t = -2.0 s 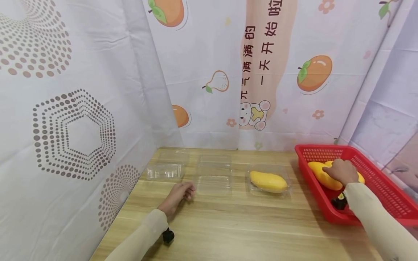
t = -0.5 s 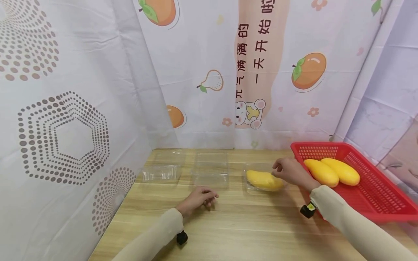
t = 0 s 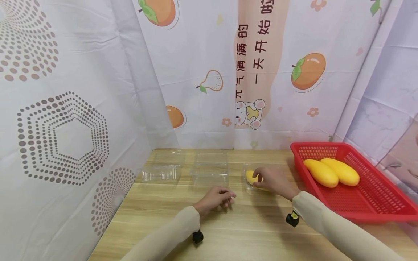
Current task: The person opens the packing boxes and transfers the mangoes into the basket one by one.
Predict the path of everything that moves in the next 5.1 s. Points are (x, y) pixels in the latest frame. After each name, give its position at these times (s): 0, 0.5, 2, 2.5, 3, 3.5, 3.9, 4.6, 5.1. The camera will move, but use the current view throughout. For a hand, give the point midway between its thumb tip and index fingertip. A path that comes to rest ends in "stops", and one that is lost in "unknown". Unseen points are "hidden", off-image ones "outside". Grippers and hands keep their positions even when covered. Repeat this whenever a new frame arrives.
left hand: (233, 197) (240, 194) (244, 191) stops
right hand: (253, 184) (246, 190) (247, 189) (248, 186) (248, 187) (259, 186) (264, 190) (269, 188) (270, 178)

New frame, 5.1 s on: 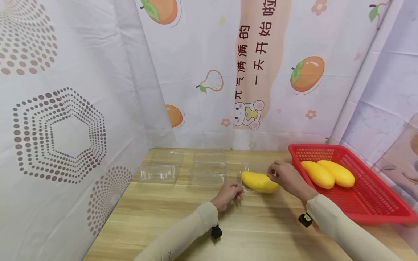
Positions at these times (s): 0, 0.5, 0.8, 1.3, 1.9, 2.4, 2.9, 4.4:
right hand: (269, 179) (273, 163) (275, 157) (277, 150) (278, 147) (276, 153) (276, 162) (275, 168)

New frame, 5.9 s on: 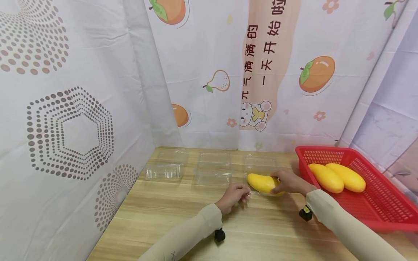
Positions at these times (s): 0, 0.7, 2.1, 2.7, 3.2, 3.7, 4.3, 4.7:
yellow mango: (265, 183) (265, 183) (268, 176) (271, 172) (275, 169) (280, 163) (290, 161) (297, 161)
right hand: (270, 188) (269, 188) (273, 181) (276, 178) (280, 174) (284, 170) (295, 167) (301, 167)

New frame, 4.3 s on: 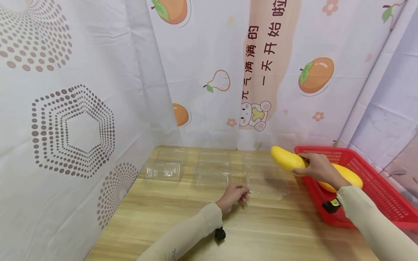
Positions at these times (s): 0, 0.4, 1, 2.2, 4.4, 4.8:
yellow mango: (289, 160) (296, 161) (309, 161) (332, 173) hidden hidden
right hand: (294, 166) (300, 167) (313, 169) (342, 177) unknown

